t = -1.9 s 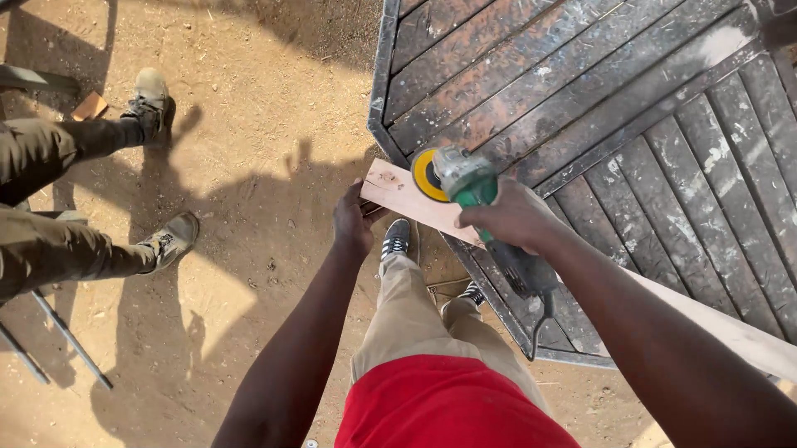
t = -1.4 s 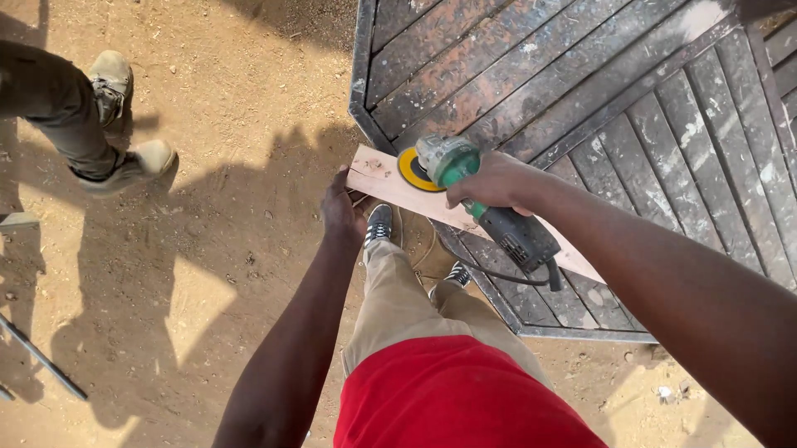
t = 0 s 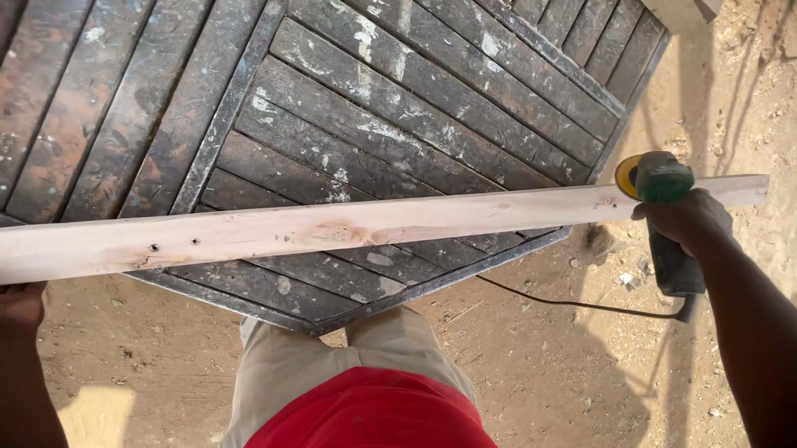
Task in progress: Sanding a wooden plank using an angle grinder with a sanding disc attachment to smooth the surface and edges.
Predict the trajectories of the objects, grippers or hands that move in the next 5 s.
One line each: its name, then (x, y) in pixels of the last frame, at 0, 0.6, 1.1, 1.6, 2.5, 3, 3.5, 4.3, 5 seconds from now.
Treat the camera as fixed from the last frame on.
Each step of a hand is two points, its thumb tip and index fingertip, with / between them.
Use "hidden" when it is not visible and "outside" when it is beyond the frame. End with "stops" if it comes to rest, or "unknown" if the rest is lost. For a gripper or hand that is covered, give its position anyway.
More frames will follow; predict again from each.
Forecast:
long pale wooden plank: (411, 219) (333, 193) (172, 217) (154, 225) hidden hidden (378, 191) (237, 157) (149, 159)
green angle grinder with yellow sanding disc: (667, 212) (422, 237) outside (18, 200) (585, 195) (672, 196) (515, 252) (121, 166) outside
right hand: (626, 215)/(672, 212) (387, 248)/(415, 229) outside outside/(51, 186) (553, 207)/(575, 197) (634, 198)/(679, 197) (481, 256)/(506, 246) (41, 193)/(144, 119) outside

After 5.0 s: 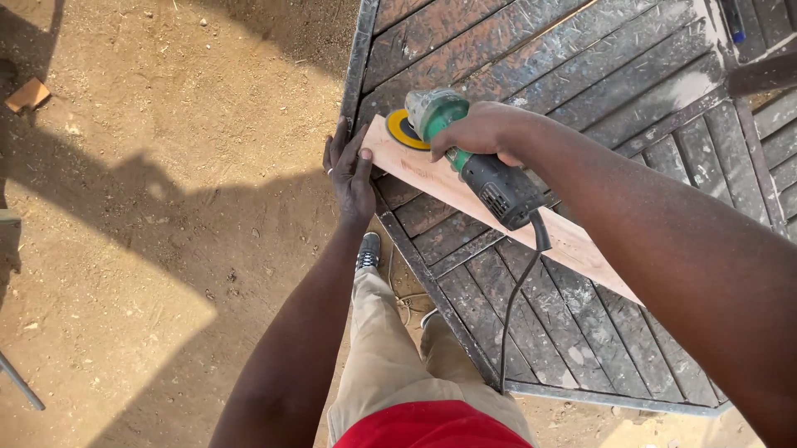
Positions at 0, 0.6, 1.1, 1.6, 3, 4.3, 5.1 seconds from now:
long pale wooden plank: (573, 246) (574, 254) (619, 277) (664, 300) (435, 289) (541, 326) (521, 317)
green angle grinder with yellow sanding disc: (467, 149) (685, 289) outside outside (642, 438) outside outside
right hand: (430, 159)/(460, 143) (648, 288)/(669, 273) (784, 371)/(796, 371) outside (616, 425)/(637, 416) outside outside

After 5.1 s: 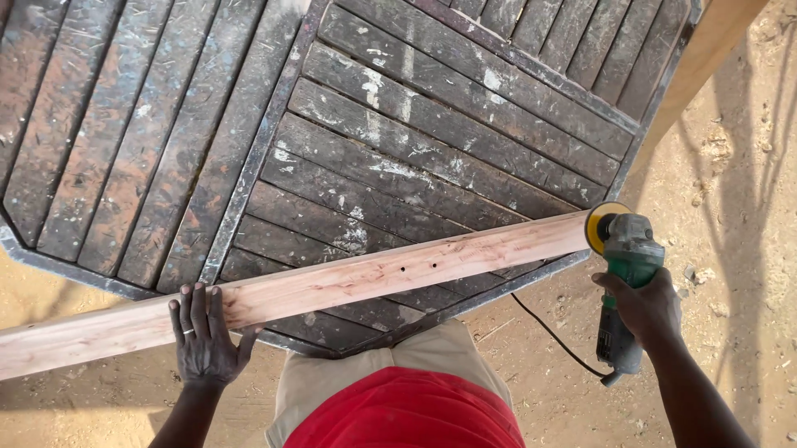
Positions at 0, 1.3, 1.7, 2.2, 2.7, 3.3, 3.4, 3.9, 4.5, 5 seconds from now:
long pale wooden plank: (255, 300) (216, 282) (252, 271) (275, 266) (287, 264) (277, 270) (273, 272) (209, 286) (172, 258) (190, 247)
green angle grinder with yellow sanding disc: (626, 284) (316, 300) (378, 279) (618, 229) (717, 236) (668, 316) (664, 320) (590, 341) (351, 344) (261, 251)
left hand: (258, 326)/(214, 291) (197, 243)/(205, 255) (202, 243)/(195, 252) (189, 249)/(190, 254) (186, 247)/(184, 257) (357, 283)/(344, 245) (351, 280)/(341, 247) (194, 312)/(143, 274) (162, 257)/(144, 235) (127, 204)/(141, 222)
right hand: (597, 276)/(636, 276) (281, 317)/(330, 279) (348, 290)/(383, 253) (582, 238)/(603, 233) (684, 239)/(709, 234) (635, 306)/(657, 320) (631, 311)/(652, 326) (555, 335)/(599, 341) (307, 346)/(369, 308) (210, 262)/(267, 221)

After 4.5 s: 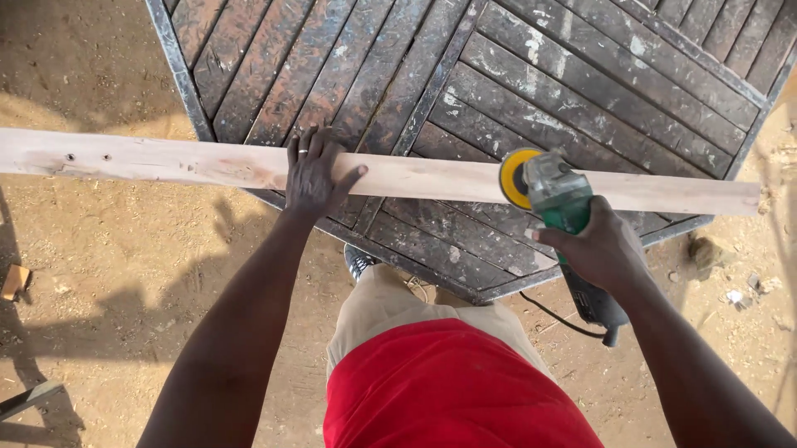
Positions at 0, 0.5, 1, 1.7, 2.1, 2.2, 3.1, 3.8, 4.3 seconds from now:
long pale wooden plank: (367, 174) (371, 171) (405, 177) (417, 195) (441, 190) (436, 189) (395, 183) (396, 205) (417, 176)
green angle grinder with yellow sanding disc: (570, 236) (463, 164) (605, 168) outside outside outside (552, 183) outside (734, 352)
left hand: (365, 169)/(342, 153) (333, 124)/(332, 146) (332, 138)/(332, 144) (342, 142)/(330, 131) (364, 122)/(351, 120) unknown
right hand: (534, 233)/(577, 210) (427, 166)/(461, 142) (576, 176)/(594, 172) outside outside outside (544, 194)/(552, 170) (795, 310)/outside (705, 338)/(724, 355)

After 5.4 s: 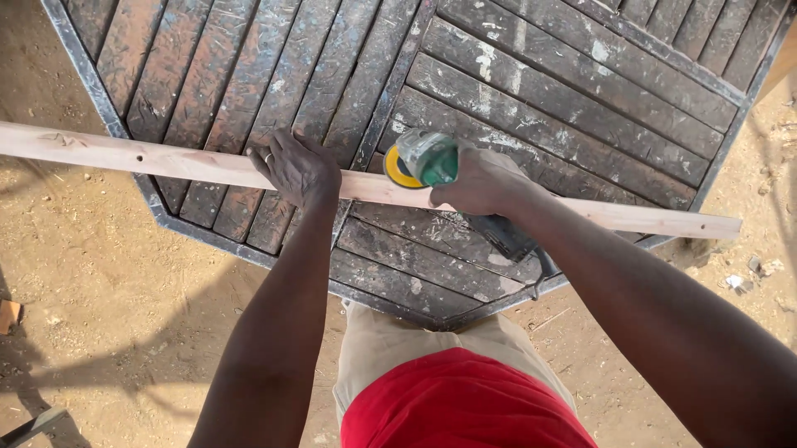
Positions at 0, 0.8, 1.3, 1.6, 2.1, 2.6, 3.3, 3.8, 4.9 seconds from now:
long pale wooden plank: (342, 184) (381, 195) (388, 214) (387, 212) (381, 197) (377, 192) (386, 217) (378, 201) (421, 205)
green angle grinder with yellow sanding disc: (458, 187) (686, 235) outside outside (729, 283) (517, 237) outside (685, 321) (723, 362)
left hand: (299, 132)/(295, 137) (289, 147)/(292, 141) (275, 149)/(275, 141) (279, 143)/(276, 135) (294, 140)/(296, 131) (300, 136)/(298, 125) (269, 136)/(268, 147) (285, 139)/(289, 125) (414, 143)/(387, 131)
right hand: (416, 202)/(463, 167) (651, 240)/(662, 224) (785, 305)/outside (794, 324)/outside (687, 279)/(698, 276) (498, 246)/(524, 222) (774, 338)/outside (660, 319)/(696, 317) (698, 353)/(735, 367)

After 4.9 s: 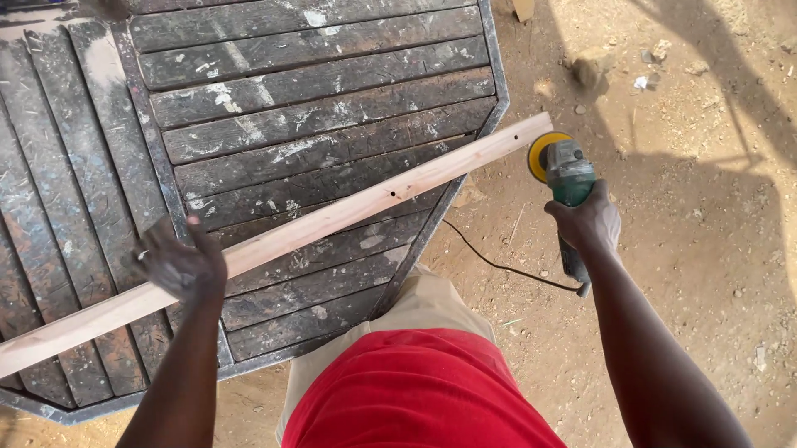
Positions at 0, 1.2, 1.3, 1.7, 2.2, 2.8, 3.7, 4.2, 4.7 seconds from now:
long pale wooden plank: (249, 254) (301, 229) (302, 227) (304, 223) (300, 229) (302, 228) (239, 252) (288, 239) (324, 236)
green angle grinder with yellow sanding disc: (570, 199) (529, 183) (497, 200) (572, 168) (580, 164) (519, 194) (546, 339) (632, 296) (679, 265)
left hand: (184, 220)/(169, 220) (312, 192)/(303, 212) (312, 191)/(304, 212) (313, 191)/(304, 212) (309, 193)/(300, 215) (308, 192)/(298, 214) (331, 226)/(318, 194) (344, 227)/(322, 200) (397, 223)/(361, 182)
right hand: (547, 206)/(583, 195) (520, 207)/(543, 183) (495, 221)/(515, 196) (551, 185)/(581, 169) (556, 174)/(583, 162) (500, 210)/(524, 191) (514, 341)/(531, 328) (602, 309)/(616, 295) (652, 274)/(665, 260)

